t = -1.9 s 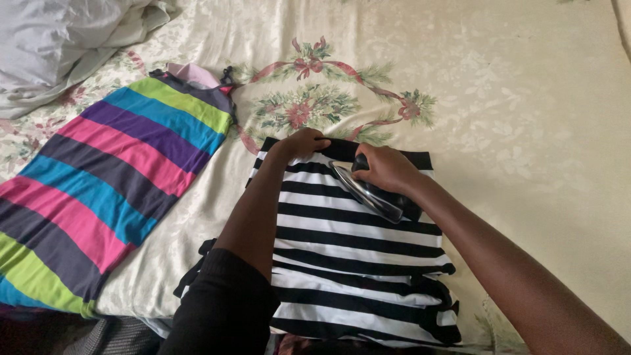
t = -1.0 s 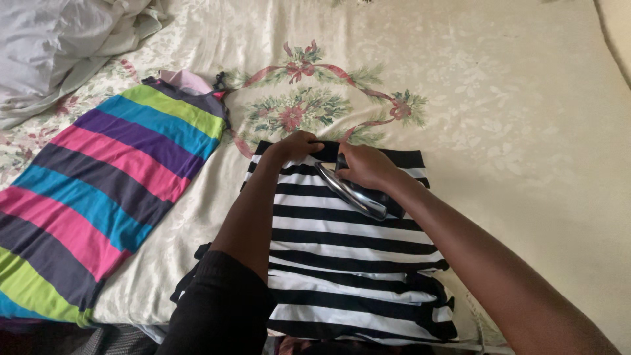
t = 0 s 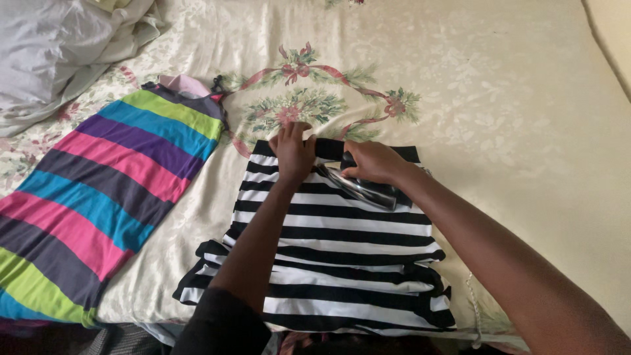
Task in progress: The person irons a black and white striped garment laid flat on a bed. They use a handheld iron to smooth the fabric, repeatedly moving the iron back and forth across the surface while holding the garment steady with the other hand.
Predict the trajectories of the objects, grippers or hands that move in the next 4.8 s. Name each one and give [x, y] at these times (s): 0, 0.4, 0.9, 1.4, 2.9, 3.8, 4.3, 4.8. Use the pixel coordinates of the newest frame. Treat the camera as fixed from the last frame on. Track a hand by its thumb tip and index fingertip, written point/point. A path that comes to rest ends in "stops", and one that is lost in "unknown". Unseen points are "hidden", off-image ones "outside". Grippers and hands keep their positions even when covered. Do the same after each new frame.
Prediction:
black and silver clothes iron: [365, 185] [387, 192] [374, 195] [368, 193] [468, 179] [483, 179] stops
black and white striped garment: [327, 235] [333, 238] [333, 238] [333, 238] [333, 238] [335, 239] [346, 247] [347, 246]
left hand: [313, 137]/[310, 129] [344, 220]/[311, 189] [346, 220]/[309, 188] [347, 221]/[308, 189] [347, 221]/[311, 190] [422, 275]/[422, 268] [390, 243]/[383, 239] [265, 226]/[252, 229]
right hand: [344, 177]/[350, 153] [368, 187]/[372, 164] [355, 189]/[356, 168] [347, 190]/[348, 165] [448, 157]/[462, 145] [428, 177]/[421, 158] [404, 197]/[415, 175] [361, 219]/[373, 184]

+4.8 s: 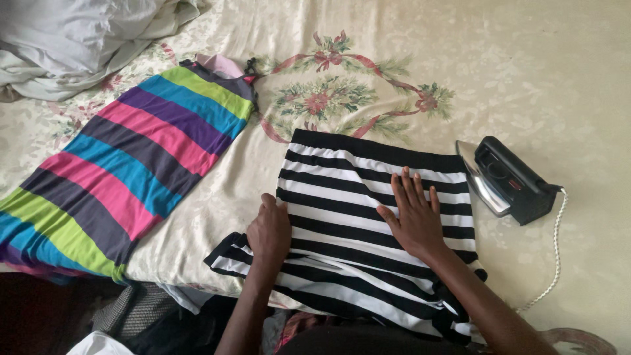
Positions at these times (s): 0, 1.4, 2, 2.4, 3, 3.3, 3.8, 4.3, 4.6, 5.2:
black and silver clothes iron: [507, 180] [495, 175] [403, 200] [405, 199] [378, 192] [364, 191] [341, 187] [329, 184] [337, 187] [323, 183]
black and white striped garment: [363, 233] [363, 235] [357, 236] [354, 234] [350, 235] [349, 235] [346, 237] stops
left hand: [286, 205]/[273, 207] [385, 224]/[372, 187] [291, 148]/[285, 157] [285, 145]/[280, 150] [280, 143]/[281, 152] [279, 143]/[279, 154] [277, 144]/[279, 154] [275, 146]/[277, 155] [274, 147]/[275, 154] [272, 147]/[270, 148]
right hand: [379, 208]/[395, 176] [476, 150]/[491, 140] [385, 184]/[395, 172] [384, 182]/[391, 177] [357, 178]/[366, 169] [344, 176]/[352, 167] [319, 173]/[331, 164] [308, 170]/[320, 160] [315, 171]/[328, 162] [301, 169]/[313, 162]

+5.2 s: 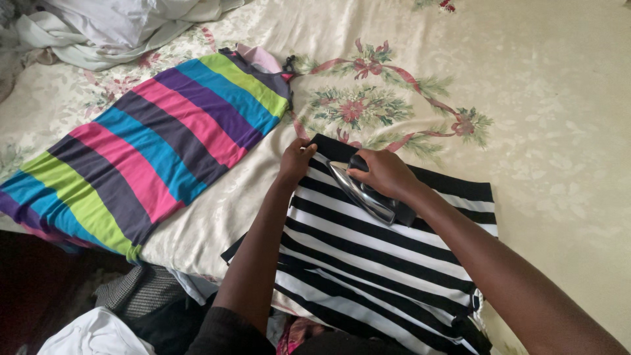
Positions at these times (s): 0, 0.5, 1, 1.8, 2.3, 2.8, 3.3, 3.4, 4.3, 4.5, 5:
black and silver clothes iron: [371, 191] [359, 187] [353, 189] [337, 182] [337, 186] [346, 191] [339, 195] [335, 193] [347, 202] [338, 197] [342, 207]
left hand: [315, 146]/[311, 146] [314, 146]/[310, 148] [309, 164]/[299, 161] [301, 168]/[297, 170] [302, 191]/[294, 191] [295, 190]/[293, 192] [294, 189]/[294, 192] [295, 189]/[294, 192] [291, 197]/[288, 201] stops
right hand: [349, 174]/[361, 168] [337, 170]/[349, 161] [333, 169]/[346, 159] [315, 163]/[328, 153] [314, 166]/[328, 156] [323, 178]/[329, 158] [317, 185]/[318, 164] [313, 182]/[314, 162] [324, 194]/[324, 176] [315, 189]/[314, 170] [316, 198]/[318, 181]

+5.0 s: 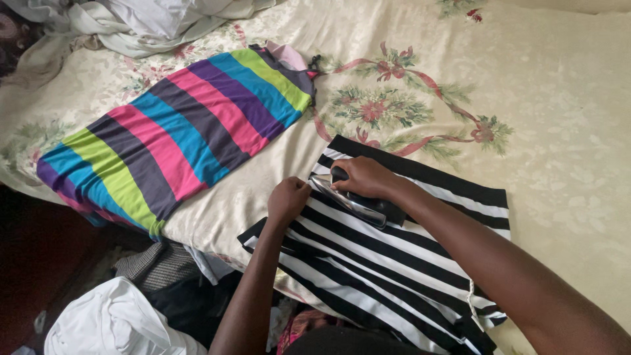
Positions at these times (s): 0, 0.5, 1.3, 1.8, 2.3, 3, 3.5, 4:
black and silver clothes iron: [357, 199] [353, 202] [344, 202] [356, 207] [338, 194] [349, 193] [354, 191] [359, 182]
right hand: [333, 188]/[335, 173] [327, 191]/[330, 174] [323, 190]/[326, 169] [332, 198]/[336, 182] [318, 181]/[322, 161] [329, 180]/[332, 160] [333, 177]/[338, 155] [340, 167]/[348, 150]

